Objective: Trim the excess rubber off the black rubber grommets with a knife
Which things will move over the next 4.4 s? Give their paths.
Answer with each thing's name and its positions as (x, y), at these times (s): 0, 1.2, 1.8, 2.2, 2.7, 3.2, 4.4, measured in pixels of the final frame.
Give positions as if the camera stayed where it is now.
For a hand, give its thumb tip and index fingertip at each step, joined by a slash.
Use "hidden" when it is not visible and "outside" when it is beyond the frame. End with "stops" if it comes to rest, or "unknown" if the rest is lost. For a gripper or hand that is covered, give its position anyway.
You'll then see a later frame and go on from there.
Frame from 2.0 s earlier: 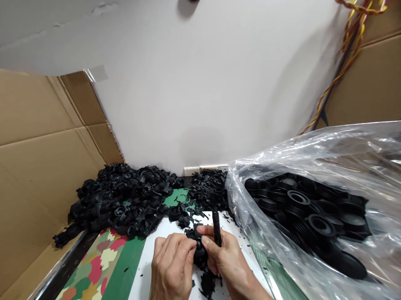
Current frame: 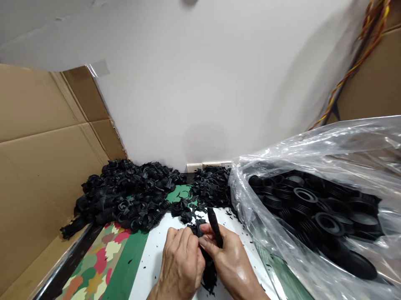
left hand: (194, 242)/(201, 255) (193, 241)/(202, 255) (181, 228)/(183, 242) (182, 235)/(179, 221) (193, 237)/(189, 228) (191, 238)/(200, 239) (187, 237)/(193, 249)
right hand: (200, 237)/(200, 231) (201, 234)/(201, 230) (200, 231)/(203, 226) (199, 228)/(202, 228) (197, 230)/(201, 226) (202, 227)/(204, 225) (202, 231)/(203, 227)

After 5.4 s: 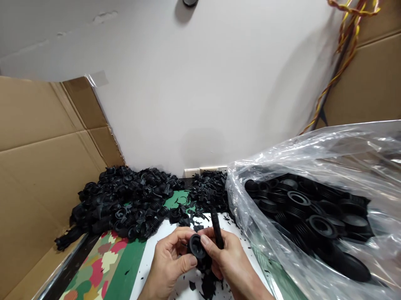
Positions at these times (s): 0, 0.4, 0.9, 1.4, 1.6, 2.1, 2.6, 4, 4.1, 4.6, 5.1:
black ribbed rubber grommet: (197, 246) (191, 242) (189, 243) (193, 246) (192, 249) (191, 248) (186, 252) (186, 255) (186, 255) (193, 260) (191, 253)
black-handled trimming knife: (218, 235) (200, 254) (234, 232) (214, 244) (213, 245) (215, 241) (230, 227) (222, 241) (222, 241) (245, 230) (230, 226)
left hand: (197, 257)/(197, 238) (195, 254)/(191, 234) (189, 252)/(188, 233) (196, 257)/(195, 234) (198, 261)/(197, 240) (195, 253)/(193, 239) (191, 255)/(192, 248) (192, 256)/(195, 251) (191, 256)/(194, 251) (196, 267)/(197, 257) (197, 260)/(195, 248)
right hand: (197, 233)/(199, 236) (196, 250)/(185, 246) (216, 219)/(225, 235) (195, 243)/(203, 256) (193, 246)/(201, 259) (195, 240)/(204, 253) (215, 223)/(209, 228) (198, 248)/(202, 246) (198, 247)/(201, 245) (223, 226)/(220, 232) (212, 229)/(214, 229)

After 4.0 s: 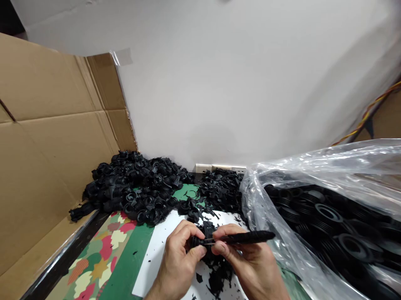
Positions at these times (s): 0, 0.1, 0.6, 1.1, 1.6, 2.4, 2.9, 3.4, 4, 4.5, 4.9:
black ribbed rubber grommet: (195, 244) (196, 244) (202, 250) (201, 244) (199, 244) (194, 246) stops
black-handled trimming knife: (240, 238) (240, 238) (266, 231) (250, 225) (245, 234) (236, 241) (260, 230) (240, 238) (236, 242) (237, 226) (243, 228)
left hand: (201, 247)/(205, 243) (201, 247)/(205, 243) (204, 257)/(207, 249) (206, 252)/(205, 239) (205, 250)/(201, 241) (202, 248)/(202, 248) (202, 252)/(200, 245) (203, 251)/(201, 243) (202, 250)/(203, 247) (199, 246)/(198, 239) (199, 248)/(199, 242)
right hand: (213, 241)/(216, 240) (214, 240)/(215, 238) (241, 223)/(237, 228) (230, 225)/(229, 225) (219, 237)/(220, 237) (212, 243)/(212, 243) (233, 224)/(232, 226) (217, 241)/(216, 239) (214, 243)/(213, 245) (223, 228)/(221, 231) (226, 228)/(223, 230)

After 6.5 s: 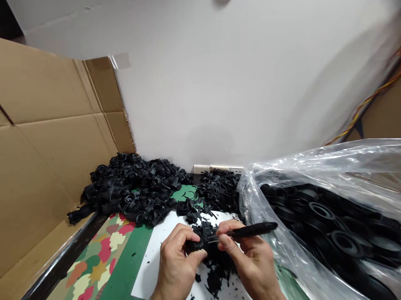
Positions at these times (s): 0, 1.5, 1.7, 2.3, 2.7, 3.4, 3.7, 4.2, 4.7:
black ribbed rubber grommet: (194, 246) (195, 245) (197, 233) (192, 240) (197, 235) (200, 239) stops
black-handled trimming knife: (242, 232) (241, 227) (238, 226) (209, 238) (216, 234) (218, 233) stops
left hand: (200, 249)/(199, 247) (201, 251)/(199, 246) (196, 229)/(192, 223) (187, 219)/(194, 240) (207, 243)/(199, 225) (208, 256)/(199, 233) (207, 249)/(196, 230) (204, 246)/(196, 234) (206, 246)/(199, 232)
right hand: (222, 233)/(220, 233) (223, 228)/(221, 230) (221, 227)/(218, 230) (202, 244)/(197, 245) (202, 238)/(202, 242) (206, 237)/(208, 249) (205, 233)/(210, 244) stops

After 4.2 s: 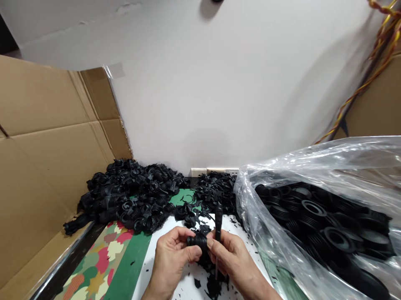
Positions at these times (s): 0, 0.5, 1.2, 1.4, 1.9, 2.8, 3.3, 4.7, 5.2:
black ribbed rubber grommet: (197, 242) (198, 243) (194, 244) (194, 244) (193, 246) (200, 253) (198, 250) stops
black-handled trimming knife: (218, 236) (217, 236) (235, 232) (240, 232) (234, 242) (251, 230) (238, 238) (242, 230) (235, 240)
left hand: (203, 251)/(195, 239) (205, 251)/(198, 237) (201, 250)/(196, 241) (200, 249)/(196, 242) (201, 250)/(196, 243) (209, 257)/(203, 251) (206, 255)/(201, 249) stops
right hand: (203, 235)/(208, 248) (204, 235)/(210, 249) (215, 234)/(212, 231) (225, 236)/(217, 236) (210, 243)/(209, 240) (228, 224)/(226, 225) (217, 239)/(215, 240) (223, 228)/(220, 231) (214, 242)/(213, 243)

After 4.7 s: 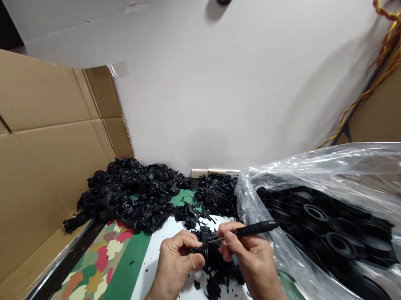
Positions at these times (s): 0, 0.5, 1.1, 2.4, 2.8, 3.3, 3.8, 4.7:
black-handled trimming knife: (244, 232) (236, 242) (235, 251) (228, 239) (224, 241) (224, 237) (221, 239) (224, 241)
left hand: (210, 257)/(202, 251) (206, 256)/(200, 251) (209, 259)/(201, 252) (206, 261)/(199, 248) (204, 252)/(196, 239) (202, 252)/(195, 241) (200, 248)/(195, 240) (202, 250)/(198, 248)
right hand: (225, 230)/(221, 232) (216, 244)/(214, 244) (213, 251)/(209, 252) (208, 239)/(212, 250) (205, 243)/(216, 257) (204, 242)/(215, 254) (203, 240)/(210, 250) (208, 240)/(206, 249)

